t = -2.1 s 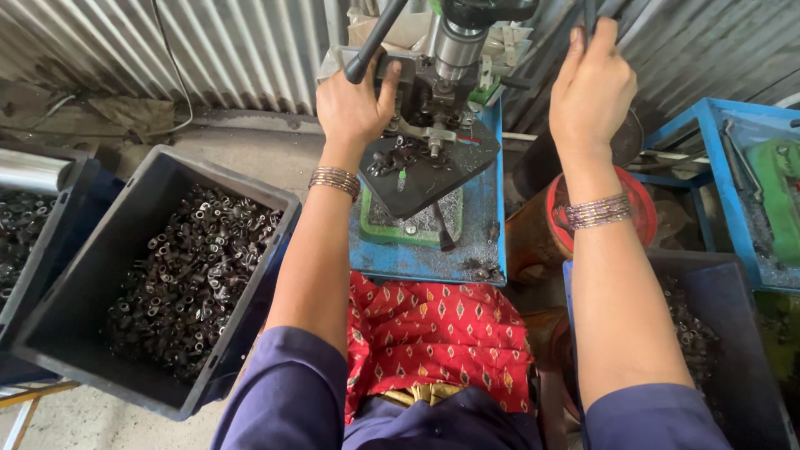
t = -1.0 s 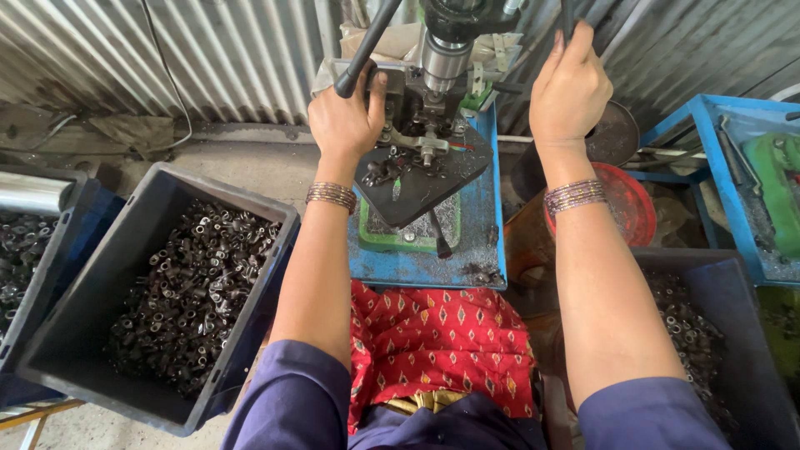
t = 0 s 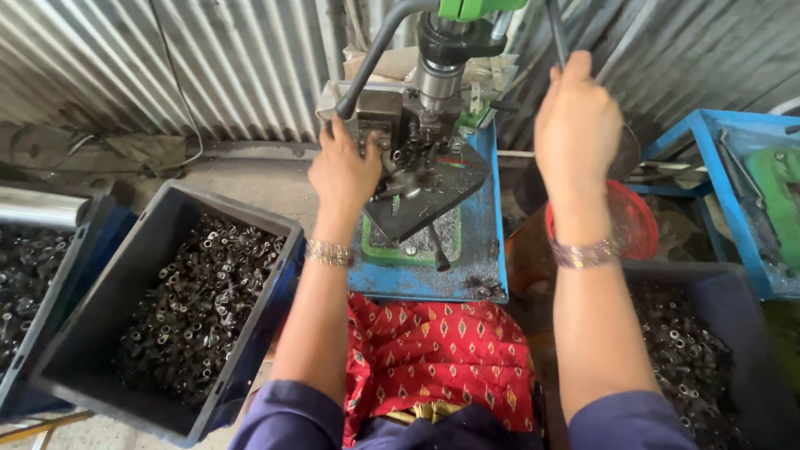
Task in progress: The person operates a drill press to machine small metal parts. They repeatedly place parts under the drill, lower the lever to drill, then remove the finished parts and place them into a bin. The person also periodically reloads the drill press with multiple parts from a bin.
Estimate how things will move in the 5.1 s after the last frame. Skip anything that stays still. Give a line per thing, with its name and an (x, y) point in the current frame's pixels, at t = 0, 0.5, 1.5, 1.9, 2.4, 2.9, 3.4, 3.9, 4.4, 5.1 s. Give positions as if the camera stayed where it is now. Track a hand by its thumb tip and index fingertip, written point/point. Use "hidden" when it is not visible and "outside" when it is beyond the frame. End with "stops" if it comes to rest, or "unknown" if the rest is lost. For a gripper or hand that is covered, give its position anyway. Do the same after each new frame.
drill press feed lever: (558, 32) (570, 34) (572, 47) (574, 46) (581, 44) (581, 44) (581, 44) (583, 44) (578, 36) (561, 45)
metal toggle clamp: (385, 177) (369, 160) (369, 160) (369, 160) (369, 160) (369, 160) (369, 160) (369, 160) (403, 155) (402, 157)
small dark metal part: hidden hidden (412, 163) (433, 150) (422, 147) stops
left hand: (372, 132)/(331, 113) (419, 140)/(402, 125) (433, 193)/(437, 170) (436, 152)/(433, 139) (419, 146)/(412, 136) (420, 153)/(410, 143) (422, 145)/(422, 138) (460, 156)/(456, 146) (388, 96)/(361, 71) (385, 98)/(366, 85)
right hand: (554, 72)/(572, 75) (568, 62)/(588, 64) (567, 65)/(584, 58) (573, 64)/(589, 54) (579, 65)/(595, 63) (581, 64)/(595, 68) (580, 66)/(593, 60) (579, 63)/(595, 54) (577, 69)/(594, 69) (556, 69)/(570, 59)

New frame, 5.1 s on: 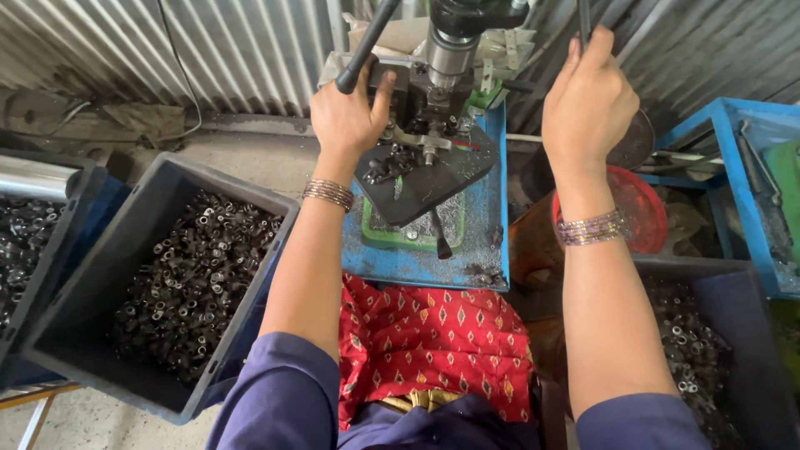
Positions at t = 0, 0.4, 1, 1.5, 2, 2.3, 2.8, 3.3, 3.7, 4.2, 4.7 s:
drill press feed lever: (584, 21) (583, 27) (579, 27) (580, 25) (577, 19) (577, 19) (575, 13) (576, 5) (587, 11) (586, 14) (582, 7)
metal toggle clamp: (406, 138) (405, 137) (404, 136) (405, 138) (403, 138) (405, 138) (405, 138) (395, 144) (370, 137) stops
small dark metal part: (435, 126) (435, 126) (435, 126) (435, 126) (435, 126) (435, 126) (435, 126) (435, 126) (435, 127) (480, 163) hidden
left hand: (391, 73)/(371, 58) (385, 70)/(371, 56) (382, 67)/(371, 53) (382, 69)/(371, 56) (382, 70)/(372, 57) (383, 70)/(373, 57) (383, 72)/(374, 66) (380, 107)/(347, 90) (438, 136)/(420, 117) (500, 177)/(472, 155) (455, 138)/(453, 121)
right hand: (576, 47)/(593, 37) (575, 44)/(593, 32) (572, 42)/(590, 27) (572, 41)/(590, 24) (572, 41)/(590, 25) (571, 41)/(590, 24) (565, 30)/(586, 14) (569, 43)/(587, 43) (583, 39)/(601, 45) (579, 38)/(598, 45) (578, 39)/(595, 47)

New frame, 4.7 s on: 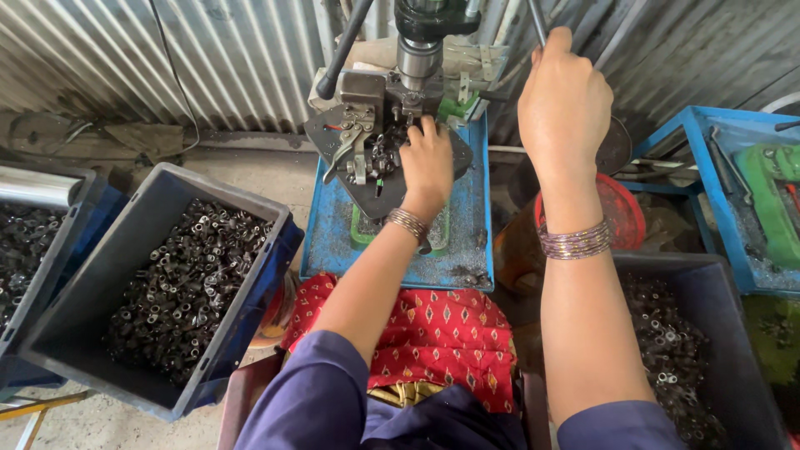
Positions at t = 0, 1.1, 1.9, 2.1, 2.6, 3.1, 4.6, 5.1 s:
metal toggle clamp: (352, 143) (352, 143) (387, 144) (388, 143) (389, 144) (390, 145) (393, 145) (379, 163)
left hand: (438, 145)/(436, 130) (426, 128)/(429, 127) (368, 86)/(345, 107) (371, 87)/(346, 113) (371, 87)/(346, 107) (371, 86)/(346, 105) (375, 88)/(351, 111) (367, 117)/(331, 101)
right hand: (537, 49)/(553, 56) (548, 52)/(563, 54) (538, 59)/(554, 61) (533, 56)/(550, 50) (536, 57)/(552, 44) (538, 56)/(553, 40) (534, 47)/(557, 23) (550, 55)/(568, 62)

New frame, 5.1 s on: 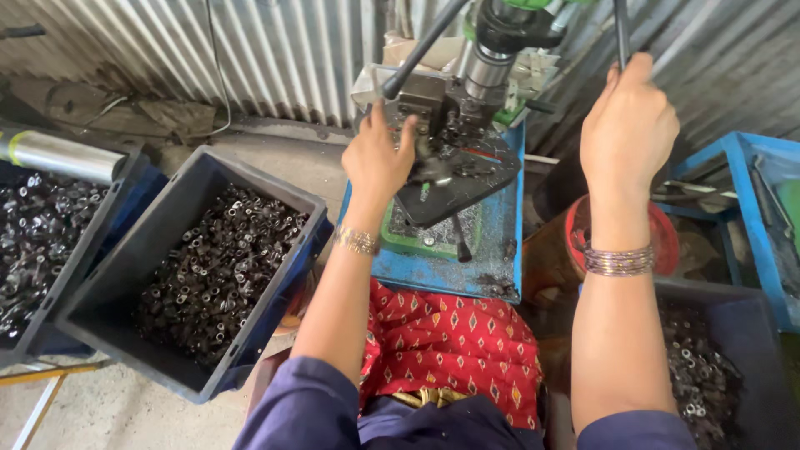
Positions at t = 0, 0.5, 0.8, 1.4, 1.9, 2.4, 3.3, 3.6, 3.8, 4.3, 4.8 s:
drill press feed lever: (621, 32) (618, 35) (617, 43) (620, 49) (621, 44) (623, 47) (617, 38) (616, 45) (616, 51) (612, 55) (607, 56)
metal toggle clamp: (419, 165) (401, 145) (401, 145) (401, 145) (401, 145) (401, 145) (430, 148) stops
small dark metal part: hidden hidden hidden hidden (469, 158) (455, 135) (463, 137) stops
left hand: (412, 118)/(377, 98) (460, 135)/(427, 124) (461, 155)/(442, 134) (487, 211)/(490, 176) (480, 162)/(474, 148) (451, 128)/(446, 124) (414, 92)/(389, 110) (416, 90)/(396, 101) (416, 86)/(392, 107) (414, 87)/(385, 117) (413, 85)/(389, 108)
right hand: (612, 71)/(630, 80) (613, 65)/(629, 74) (611, 66)/(628, 77) (617, 69)/(632, 66) (613, 68)/(631, 77) (619, 75)/(633, 80) (608, 77)/(625, 81) (609, 76)/(624, 63) (608, 75)/(627, 59) (605, 71)/(625, 55) (602, 70)/(622, 55)

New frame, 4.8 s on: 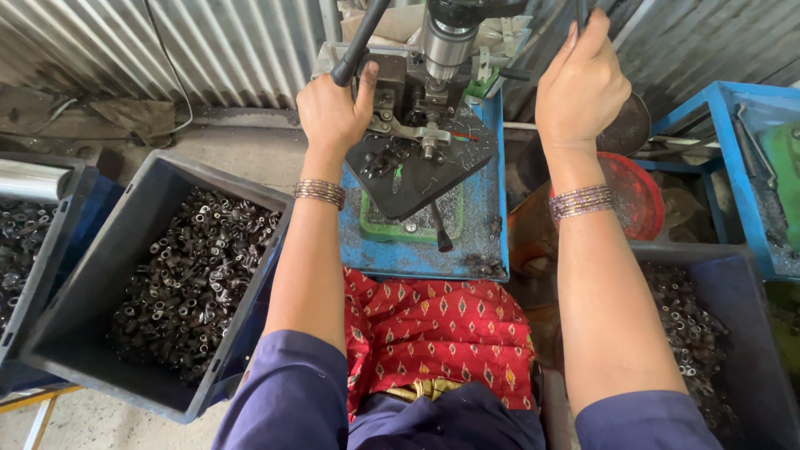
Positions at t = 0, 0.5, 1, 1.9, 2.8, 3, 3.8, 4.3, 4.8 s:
drill press feed lever: (581, 14) (582, 13) (582, 9) outside (582, 9) (581, 9) (583, 6) (589, 1) (591, 5)
metal toggle clamp: (402, 130) (404, 130) (405, 131) (400, 125) (365, 131) stops
small dark metal part: (432, 119) (432, 119) (432, 119) (432, 119) (436, 137) (461, 161) hidden hidden hidden
small dark metal part: hidden hidden hidden hidden hidden hidden (411, 134) (445, 121) (431, 117)
left hand: (376, 63)/(354, 90) (377, 65)/(354, 93) (378, 65)/(353, 99) (370, 83)/(348, 52) (435, 146)/(418, 122) (464, 172)/(447, 149) (437, 162)/(436, 143) (449, 125)/(445, 107) (435, 114)/(443, 117)
right hand: (577, 30)/(597, 11) (578, 28)/(597, 6) (577, 27)/(598, 3) (571, 26)/(588, 21) (575, 28)/(595, 37) (576, 26)/(594, 32) (577, 28)/(597, 32) stops

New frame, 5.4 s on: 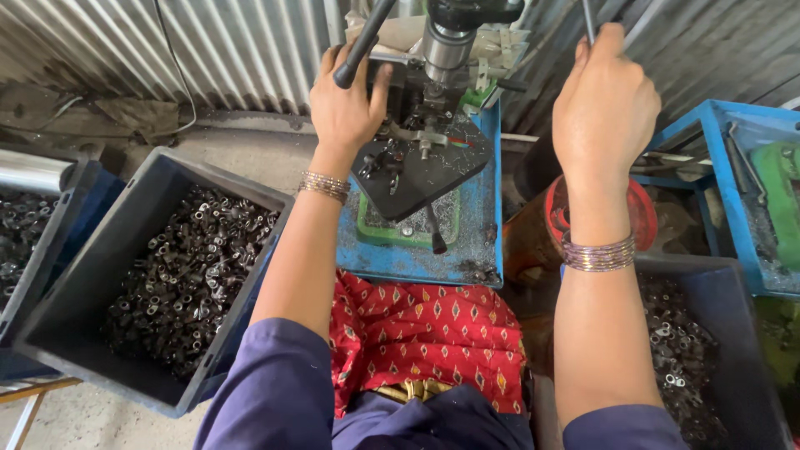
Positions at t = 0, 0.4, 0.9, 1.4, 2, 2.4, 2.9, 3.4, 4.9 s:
drill press feed lever: (590, 21) (579, 17) (577, 18) (576, 19) (577, 18) (575, 17) (573, 17) outside (578, 13)
metal toggle clamp: (401, 134) (402, 134) (403, 134) (403, 134) (403, 134) (404, 134) (403, 135) (408, 135) (365, 133)
small dark metal part: (429, 121) (429, 121) (429, 121) (429, 121) (429, 121) (429, 121) (429, 121) (429, 121) (444, 141)
left hand: (388, 64)/(370, 37) (396, 69)/(377, 56) (393, 68)/(376, 57) (392, 66)/(377, 55) (392, 67)/(377, 57) (391, 66)/(377, 59) (391, 65)/(379, 58) (393, 69)/(381, 63) (438, 146)/(425, 126)
right hand: (586, 49)/(600, 53) (573, 47)/(588, 38) (571, 46)/(589, 31) (568, 40)/(589, 26) (569, 38)/(589, 24) (568, 37)/(589, 23) (567, 36)/(587, 20) (565, 28)/(585, 10) (572, 40)/(589, 45)

